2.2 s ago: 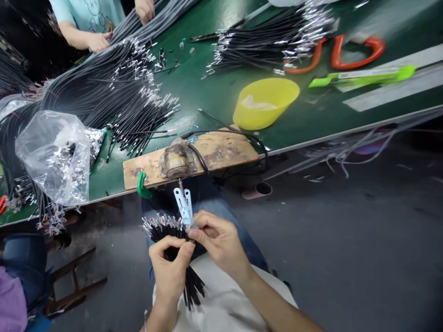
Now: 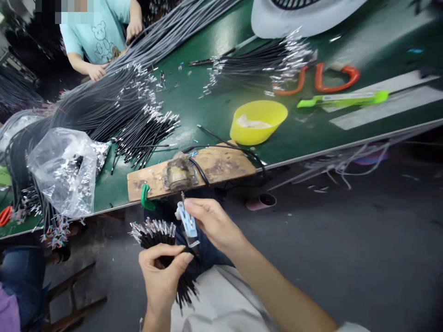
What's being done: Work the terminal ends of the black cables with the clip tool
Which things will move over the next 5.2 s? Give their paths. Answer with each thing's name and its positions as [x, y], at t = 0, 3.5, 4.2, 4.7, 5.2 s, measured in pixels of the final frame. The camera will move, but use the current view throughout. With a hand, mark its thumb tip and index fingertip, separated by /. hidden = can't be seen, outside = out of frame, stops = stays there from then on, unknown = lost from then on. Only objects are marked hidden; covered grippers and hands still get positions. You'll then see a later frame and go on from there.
bundle of short black cables: [170, 260] hidden hidden [187, 296] [175, 277]
right hand: [180, 200]/[179, 220] [231, 239]/[222, 238] unknown

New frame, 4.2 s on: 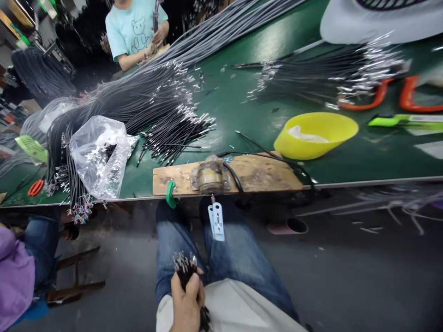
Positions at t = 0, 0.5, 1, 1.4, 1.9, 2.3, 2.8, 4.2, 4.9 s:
bundle of short black cables: hidden [198, 294] [192, 273] [197, 280] [201, 282] [203, 283] [201, 280] [188, 256] [190, 266]

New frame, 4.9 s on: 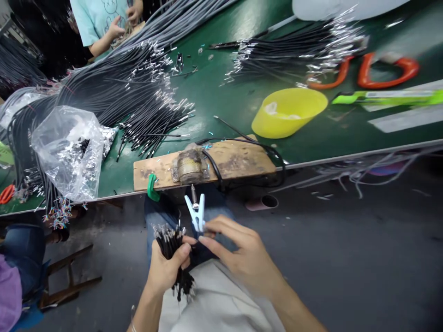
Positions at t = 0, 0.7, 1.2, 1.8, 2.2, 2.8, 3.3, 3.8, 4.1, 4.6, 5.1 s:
bundle of short black cables: [174, 258] [199, 271] [163, 281] [182, 268] [175, 257] [182, 254] [178, 263] [182, 254] [179, 254] [194, 268] [189, 262]
left hand: [187, 245]/[191, 246] [209, 267]/[207, 270] [157, 247]/[163, 242] [194, 254]/[187, 249] [191, 246]/[192, 248] [198, 253]/[194, 264] [188, 242]/[183, 239] [201, 247]/[200, 257] [198, 243]/[198, 242] [198, 239]/[199, 245] [203, 245]/[195, 252]
right hand: [196, 240]/[193, 240] [255, 247]/[258, 244] [143, 267]/[130, 271] [191, 239]/[198, 249] [195, 239]/[194, 235] [203, 240]/[198, 250] [207, 224]/[205, 233] [198, 225]/[209, 245] [200, 230]/[202, 239] [203, 229]/[198, 239] [200, 229]/[204, 241]

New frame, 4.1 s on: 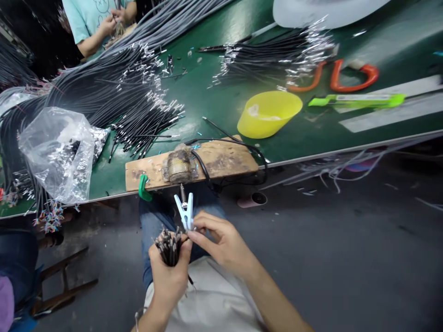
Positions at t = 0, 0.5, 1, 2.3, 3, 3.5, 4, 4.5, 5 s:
bundle of short black cables: [171, 254] [184, 267] [180, 261] [171, 259] [168, 254] [163, 252] [164, 253] [164, 254] [158, 248]
left hand: [189, 242]/[189, 241] [189, 238]/[190, 244] [193, 244]/[186, 251] [185, 238]/[185, 246] [186, 243]/[187, 251] [184, 245]/[181, 246] unknown
right hand: [190, 229]/[193, 238] [193, 228]/[188, 238] [190, 229]/[194, 240] [188, 231]/[184, 241] [192, 242]/[191, 247] [189, 194]/[173, 206] [197, 225]/[171, 220] [200, 251]/[192, 255] [188, 194]/[170, 203]

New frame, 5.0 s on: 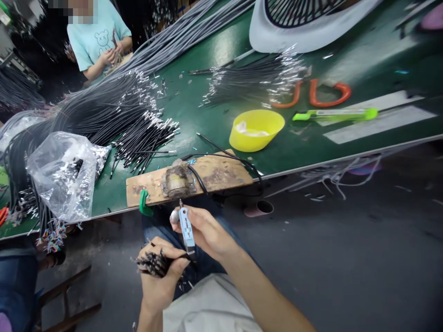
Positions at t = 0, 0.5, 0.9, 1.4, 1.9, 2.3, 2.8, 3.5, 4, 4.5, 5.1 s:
bundle of short black cables: [161, 267] [165, 262] [166, 270] [182, 283] [180, 288] [180, 291] [180, 290] [167, 277] [167, 285] [172, 291] [163, 269]
left hand: [184, 257]/[186, 260] [186, 250]/[189, 256] [188, 259]/[188, 261] [195, 273]/[185, 265] [190, 265]/[185, 268] [187, 264]/[189, 271] [190, 266]/[181, 269] [187, 264]/[183, 264] [175, 260]/[179, 270] [175, 261]/[180, 272] [186, 258]/[182, 259]
right hand: [187, 211]/[171, 219] [187, 207]/[170, 221] [200, 229]/[192, 234] [187, 253]/[190, 262] [185, 253]/[188, 259] [186, 251]/[185, 266] [186, 250]/[191, 262] [186, 217]/[184, 230] [184, 250]/[180, 252] [184, 258]/[182, 259] [182, 209]/[177, 225]

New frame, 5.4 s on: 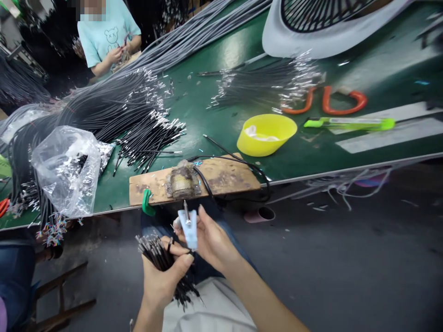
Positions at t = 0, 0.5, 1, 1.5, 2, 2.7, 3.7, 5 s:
bundle of short black cables: [168, 267] [170, 278] [184, 289] [179, 290] [175, 283] [168, 274] [173, 287] [171, 272]
left hand: [188, 252]/[188, 255] [183, 257]/[183, 252] [182, 257]/[183, 264] [186, 260]/[182, 268] [187, 259]/[190, 265] [184, 258]/[182, 260] [181, 259]/[177, 270] [189, 256]/[185, 259]
right hand: [197, 207]/[179, 224] [199, 241]/[203, 249] [191, 245]/[189, 262] [188, 249]/[189, 258] [190, 252]/[188, 258] [191, 215]/[189, 231] [194, 256]/[191, 256] [201, 209]/[183, 226]

